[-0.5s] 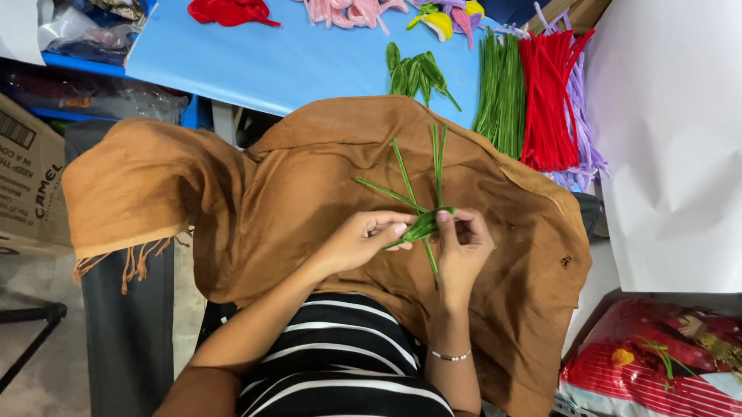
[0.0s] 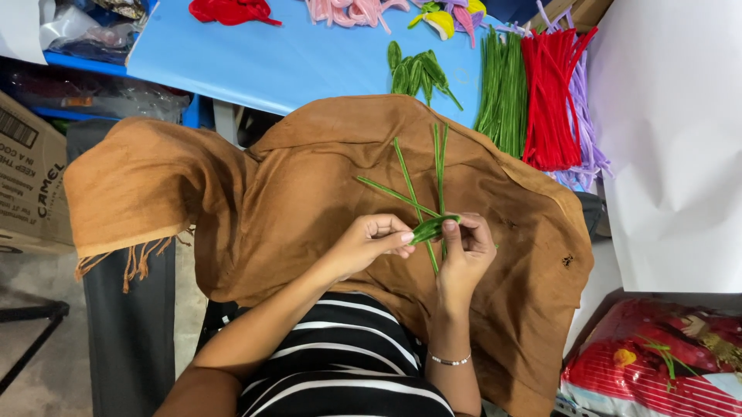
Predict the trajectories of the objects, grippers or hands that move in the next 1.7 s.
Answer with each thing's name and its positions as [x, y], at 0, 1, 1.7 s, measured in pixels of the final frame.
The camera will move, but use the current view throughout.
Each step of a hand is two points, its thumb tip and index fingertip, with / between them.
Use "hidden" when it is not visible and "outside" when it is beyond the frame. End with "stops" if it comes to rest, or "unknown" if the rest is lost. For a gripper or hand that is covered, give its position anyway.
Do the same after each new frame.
green pipe cleaner leaf: [428, 228] [393, 233] [393, 227]
left hand: [411, 236]/[416, 236] [393, 245]/[388, 236] [391, 241]/[392, 228]
right hand: [449, 216]/[449, 222] [386, 229]/[399, 223] [398, 216]/[401, 212]

